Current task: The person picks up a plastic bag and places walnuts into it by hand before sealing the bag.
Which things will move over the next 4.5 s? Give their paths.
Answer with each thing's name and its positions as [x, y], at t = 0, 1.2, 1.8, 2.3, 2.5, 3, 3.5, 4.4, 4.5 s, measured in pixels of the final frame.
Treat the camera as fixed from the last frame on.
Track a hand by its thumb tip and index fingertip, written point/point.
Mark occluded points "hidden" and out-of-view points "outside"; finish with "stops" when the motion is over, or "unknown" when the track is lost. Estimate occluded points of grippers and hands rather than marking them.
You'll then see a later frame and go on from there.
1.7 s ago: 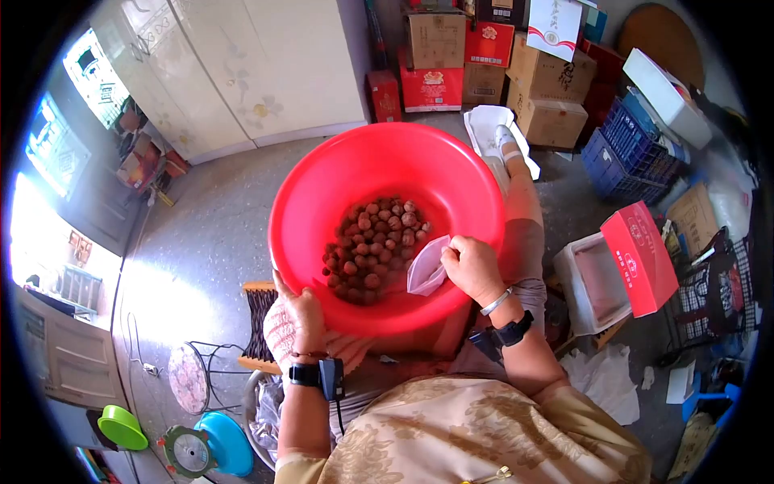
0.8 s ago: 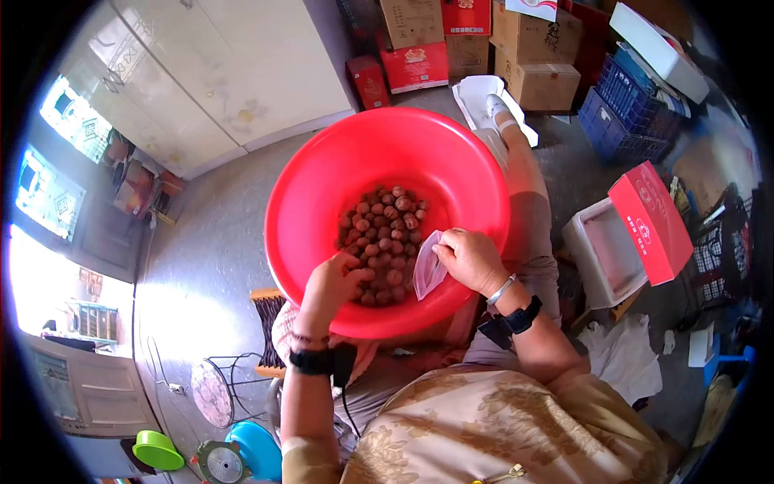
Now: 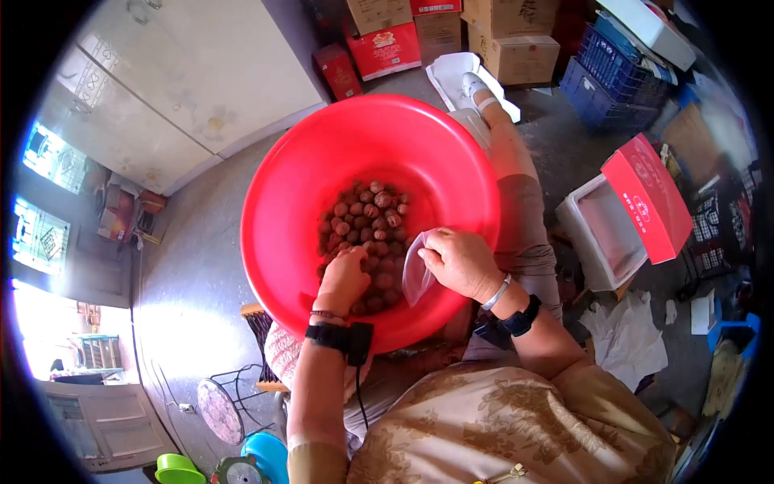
brown walnut: hidden hidden [367, 250] [396, 251] hidden hidden hidden hidden hidden
left hand: [362, 268]/[365, 251] [402, 253]/[394, 244] [384, 246]/[378, 241] [404, 255]/[396, 223] [378, 235]/[373, 211] [350, 245]/[343, 228] [369, 260]/[369, 238] [347, 228]/[354, 222] [350, 228]/[355, 224]

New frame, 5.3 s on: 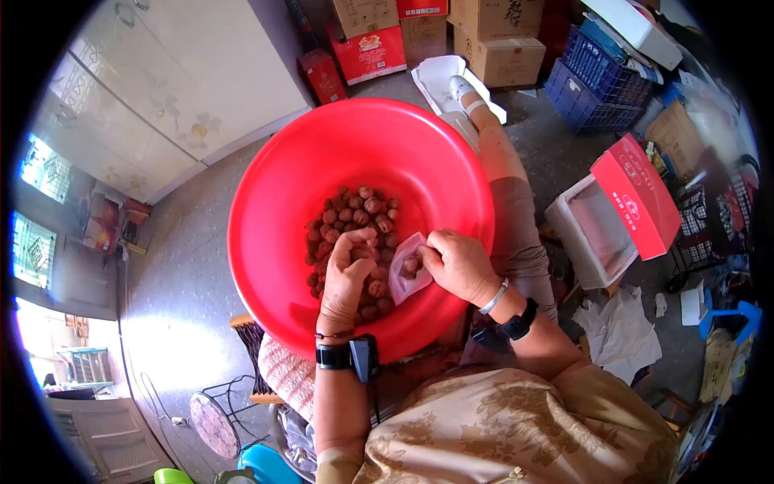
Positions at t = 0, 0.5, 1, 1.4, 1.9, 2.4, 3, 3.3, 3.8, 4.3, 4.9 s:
brown walnut: [360, 253] [385, 252] hidden hidden hidden hidden hidden hidden hidden hidden hidden
left hand: [375, 256]/[377, 236] [390, 256]/[388, 232] [373, 254]/[369, 245] [392, 278]/[381, 268] [402, 272]/[387, 268] [396, 270]/[382, 264] [340, 237]/[348, 230] [335, 237]/[347, 231] [385, 250]/[387, 240] [396, 253]/[390, 261] [390, 251]/[386, 255]
right hand: [424, 246]/[435, 246] [426, 244]/[435, 245] [424, 245]/[435, 245] [422, 247]/[434, 246] [425, 247]/[436, 248] [422, 248]/[434, 247] [423, 246]/[436, 245] [423, 245]/[435, 244] [425, 242]/[434, 241] [422, 255]/[433, 252] [433, 254]/[449, 257]

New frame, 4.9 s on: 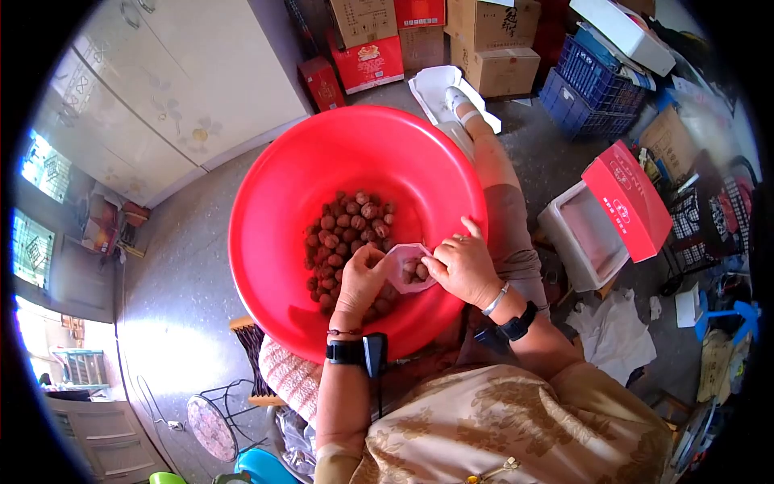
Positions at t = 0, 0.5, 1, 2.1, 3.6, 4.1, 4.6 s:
left hand: [388, 255]/[385, 258] [392, 255]/[386, 234] [374, 248]/[370, 241] [404, 294]/[401, 286] [396, 257]/[392, 238] [398, 263]/[392, 267] [397, 261]/[395, 263]

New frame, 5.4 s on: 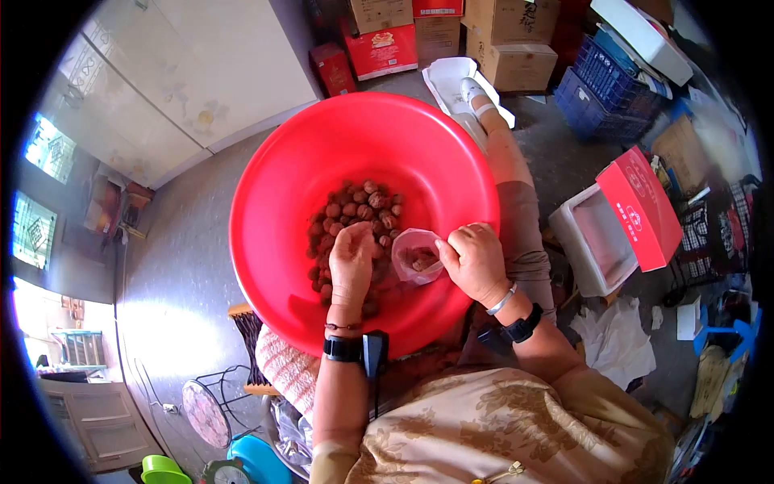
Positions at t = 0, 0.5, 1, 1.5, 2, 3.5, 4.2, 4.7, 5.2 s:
brown walnut: hidden hidden hidden [382, 241] [399, 242] hidden hidden hidden hidden
left hand: [369, 232]/[367, 222] [402, 271]/[406, 269] [407, 288]/[416, 275] [377, 239]/[374, 226] [395, 248]/[397, 228] [385, 292]/[378, 291] [388, 277]/[389, 269] [406, 290]/[413, 275] [403, 295]/[401, 286]

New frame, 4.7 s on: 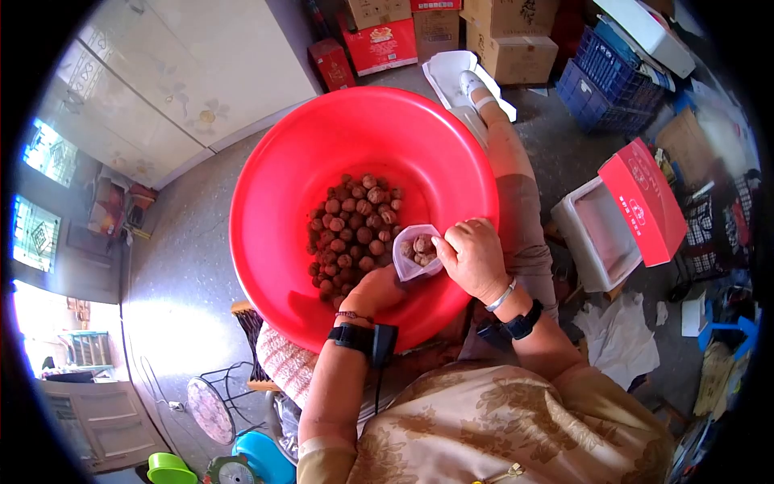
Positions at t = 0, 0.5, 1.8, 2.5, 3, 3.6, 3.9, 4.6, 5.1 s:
left hand: [405, 286]/[412, 271] [402, 291]/[401, 282] [394, 238]/[392, 227] [401, 251]/[395, 260] [375, 232]/[387, 251] [398, 291]/[399, 282] [384, 250]/[368, 245] [429, 261]/[395, 215] [399, 232]/[396, 230]

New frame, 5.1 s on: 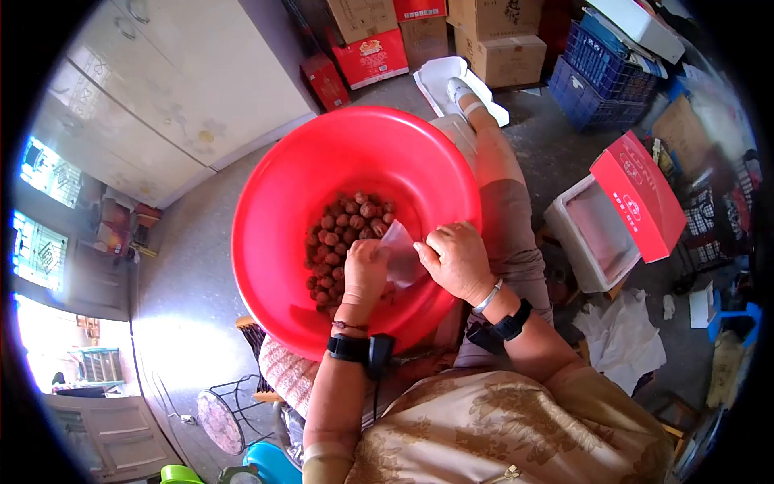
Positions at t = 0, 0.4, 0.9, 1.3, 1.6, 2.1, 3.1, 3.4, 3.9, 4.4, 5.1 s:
large red plastic basin: [357, 234] [354, 236] [344, 246] [343, 248] [342, 249] [340, 251] [348, 239] [356, 235] stops
small translucent plastic bag: [400, 254] [350, 257] [224, 398] [270, 467] [323, 482] [345, 464] hidden hidden hidden hidden hidden
left hand: [388, 245]/[385, 243] [307, 243]/[315, 245] [192, 415]/[196, 413] [249, 477]/[254, 476] outside [334, 462]/[328, 461] [351, 459]/[339, 454] [269, 406]/[266, 400] [317, 281]/[319, 270] [333, 288]/[335, 278] [338, 290]/[339, 281]
right hand: [419, 243]/[437, 247] [420, 240]/[439, 247] [410, 241]/[434, 248] [413, 240]/[435, 243] [413, 240]/[437, 243] [411, 244]/[435, 245] [412, 248]/[432, 253] [414, 246]/[436, 253] [571, 195]/[577, 198] [585, 223]/[590, 229] [599, 215]/[600, 218]

